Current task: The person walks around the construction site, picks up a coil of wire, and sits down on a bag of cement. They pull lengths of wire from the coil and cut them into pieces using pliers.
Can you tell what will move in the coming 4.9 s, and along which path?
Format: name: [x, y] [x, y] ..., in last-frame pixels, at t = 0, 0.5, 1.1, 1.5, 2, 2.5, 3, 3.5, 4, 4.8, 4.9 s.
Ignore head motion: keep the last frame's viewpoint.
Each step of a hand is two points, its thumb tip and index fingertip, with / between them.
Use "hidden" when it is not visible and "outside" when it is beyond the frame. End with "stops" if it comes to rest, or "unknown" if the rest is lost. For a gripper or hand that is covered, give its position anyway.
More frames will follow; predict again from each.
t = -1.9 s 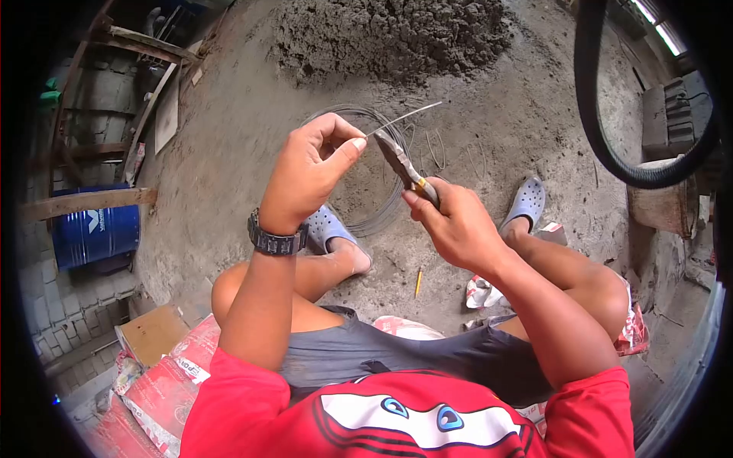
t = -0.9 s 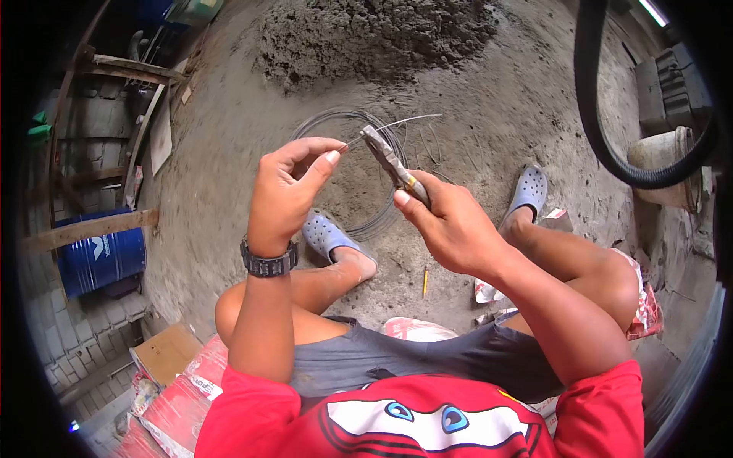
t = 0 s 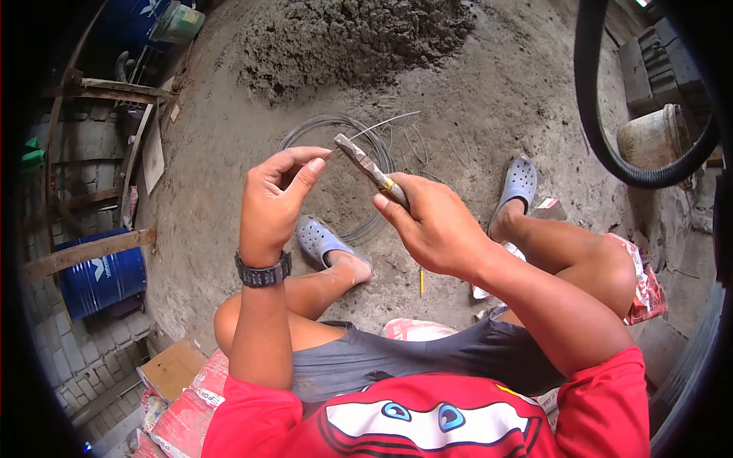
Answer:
metal pliers with yellow-banded handles: [374, 173] [375, 172] [352, 190] [417, 130] [377, 173] [373, 172] [381, 170] [384, 177] [377, 187] [405, 161] [417, 163]
short piece of wire: [372, 127] [371, 125] [321, 157] [344, 126] [378, 124] [371, 132] [378, 121] [374, 140] [372, 161] [377, 133] [411, 141]
left hand: [319, 160]/[326, 152] [315, 159]/[323, 145] [302, 160]/[304, 164] [294, 165]/[295, 169] [323, 176]/[321, 175] [321, 178]/[320, 173] [326, 182]/[324, 177] [327, 180]/[328, 174] [313, 170]/[311, 168] [318, 164]/[319, 168] [315, 163]/[318, 168]
right hand: [381, 198]/[397, 204] [382, 197]/[393, 200] [365, 190]/[340, 211] [408, 147]/[399, 148] [375, 194]/[386, 197] [367, 200]/[379, 209] [373, 199]/[390, 194] [387, 202]/[396, 204] [375, 204]/[370, 211] [409, 181]/[419, 195] [425, 180]/[443, 185]

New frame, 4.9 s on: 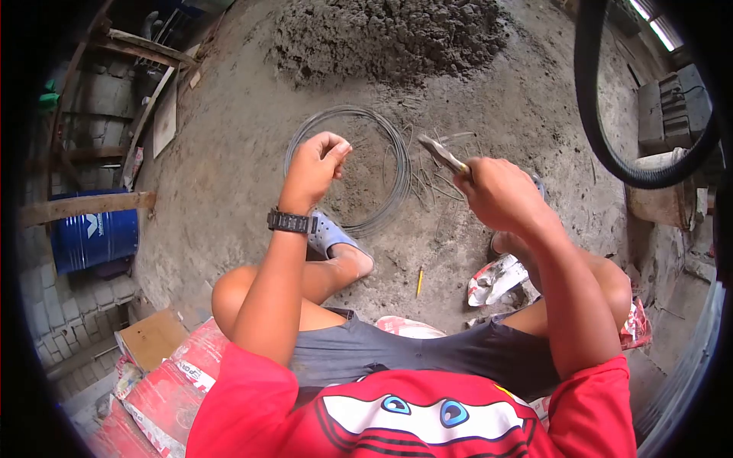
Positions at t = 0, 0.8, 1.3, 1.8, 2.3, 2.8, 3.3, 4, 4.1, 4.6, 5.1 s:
metal pliers with yellow-banded handles: [449, 160] [469, 201] [448, 189] [471, 198] [468, 198] [468, 197] [474, 201] [471, 198] [473, 198] [501, 132] [510, 134]
coil of gray wire: [347, 168] [347, 168] [347, 168] [347, 168] [347, 168] [347, 168] [347, 168] [347, 168] [342, 164] [312, 133] [275, 151]
left hand: [348, 144]/[350, 150] [162, 192]/[161, 190] [336, 202]/[327, 190] [381, 230]/[375, 223] [382, 223]/[379, 220] [381, 214]/[377, 213] [383, 207]/[378, 207] [382, 210]/[375, 207] [374, 203]/[367, 201] [367, 124]/[356, 117] [367, 187]/[362, 178]
right hand: [455, 177]/[469, 185] [481, 212]/[490, 204] [470, 203]/[483, 197] [489, 209]/[498, 204] [488, 212]/[493, 203] [490, 212]/[483, 192] [494, 218]/[488, 195] [492, 218]/[484, 192] [494, 218]/[486, 192] [504, 158]/[493, 150] [510, 131]/[483, 126]

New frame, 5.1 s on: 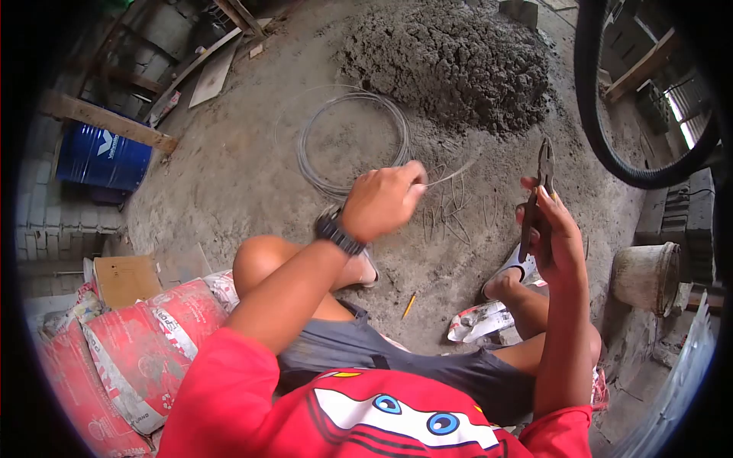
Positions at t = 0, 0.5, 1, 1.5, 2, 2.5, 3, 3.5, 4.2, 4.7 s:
metal pliers with yellow-banded handles: [542, 192] [535, 194] [588, 203] [547, 195] [530, 206] [493, 214] [472, 203] [449, 204] [454, 201] [457, 202]
left hand: [430, 199]/[427, 191] [458, 228]/[455, 220] [316, 125]/[310, 127] [215, 22]/[235, 20] [271, 65]/[268, 62] [452, 204]/[445, 191] [413, 142]/[415, 139] [430, 176]/[424, 175] [428, 177]/[431, 173] [433, 177]/[436, 172]
right hand: [543, 190]/[524, 182] [542, 177]/[530, 180] [592, 183]/[580, 183] [547, 177]/[534, 179] [534, 183]/[521, 186] [491, 200]/[478, 203] [474, 209]/[449, 216] [447, 217]/[450, 230] [456, 219]/[458, 225] [458, 219]/[461, 225]

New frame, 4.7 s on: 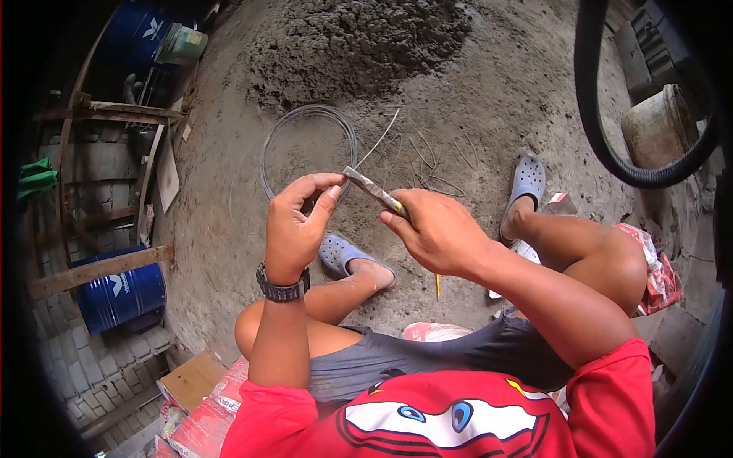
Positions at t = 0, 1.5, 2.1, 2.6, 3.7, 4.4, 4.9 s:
metal pliers with yellow-banded handles: [379, 194] [401, 169] [380, 193] [383, 196] [387, 202] [405, 177] [439, 190]
second short piece of wire: hidden hidden hidden hidden [364, 158] [363, 149] [430, 173]
left hand: [335, 186]/[339, 177] [327, 195]/[323, 195] [328, 197]/[324, 196] [326, 201]/[323, 200] [318, 192]/[315, 190] [274, 186]/[273, 190] [273, 186]/[270, 185]
right hand: [387, 213]/[402, 213] [392, 184]/[394, 183] [376, 222]/[379, 215] [372, 229]/[393, 233] [385, 221]/[389, 232] [400, 190]/[410, 211] [456, 204]/[464, 207]

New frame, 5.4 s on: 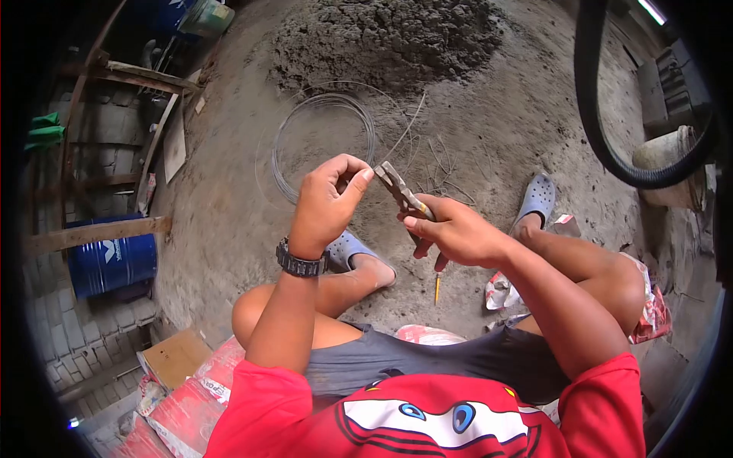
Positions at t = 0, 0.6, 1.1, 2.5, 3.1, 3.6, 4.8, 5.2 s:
metal pliers with yellow-banded handles: [404, 197] [414, 189] [410, 191] [411, 196] [416, 195] [410, 193] [442, 184] [438, 212]
third short piece of wire: hidden hidden hidden hidden hidden [417, 162] [444, 155] hidden
left hand: [369, 170]/[367, 174] [380, 171]/[376, 173] [376, 172]/[374, 173] [375, 191]/[372, 187] [385, 191]/[382, 193] [378, 188]/[371, 187] [318, 182]/[311, 179] [314, 176]/[306, 174]
right hand: [405, 218]/[407, 221] [422, 212]/[434, 214] [419, 212]/[432, 215] [411, 210]/[424, 222] [412, 219]/[420, 223] [409, 207]/[423, 213] [445, 198]/[461, 197] [429, 218]/[433, 227]

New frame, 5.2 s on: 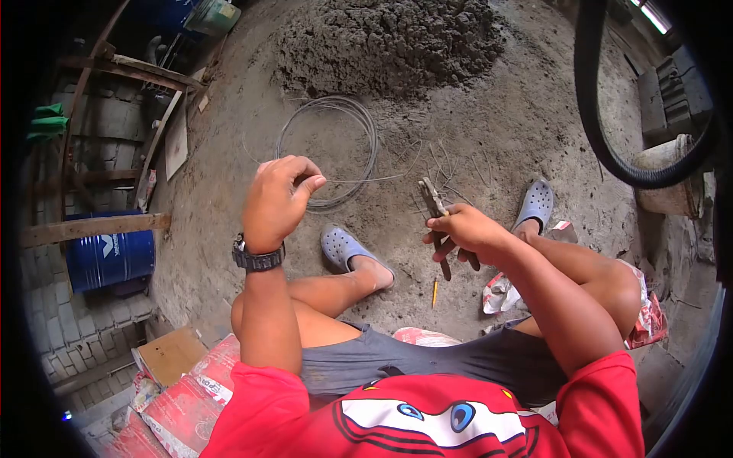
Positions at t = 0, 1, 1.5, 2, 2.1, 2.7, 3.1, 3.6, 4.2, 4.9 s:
metal pliers with yellow-banded handles: [439, 214] [414, 198] [414, 196] [419, 205] [420, 214] [434, 191] [416, 201] [422, 173] [412, 180] [417, 190]
left hand: [320, 176]/[311, 173] [387, 177]/[381, 182] [368, 181]/[365, 181] [377, 176]/[374, 176] [380, 179]/[376, 182] [335, 178]/[329, 179] [387, 193]/[383, 190] [366, 174]/[361, 173] [368, 178]/[363, 176] [370, 181]/[365, 178]
right hand: [430, 220]/[434, 229] [417, 214]/[434, 220] [413, 209]/[427, 219] [409, 211]/[418, 229] [417, 215]/[417, 248] [427, 189]/[422, 213] [410, 207]/[425, 228] [420, 194]/[412, 174] [412, 202]/[412, 171] [408, 209]/[426, 224]

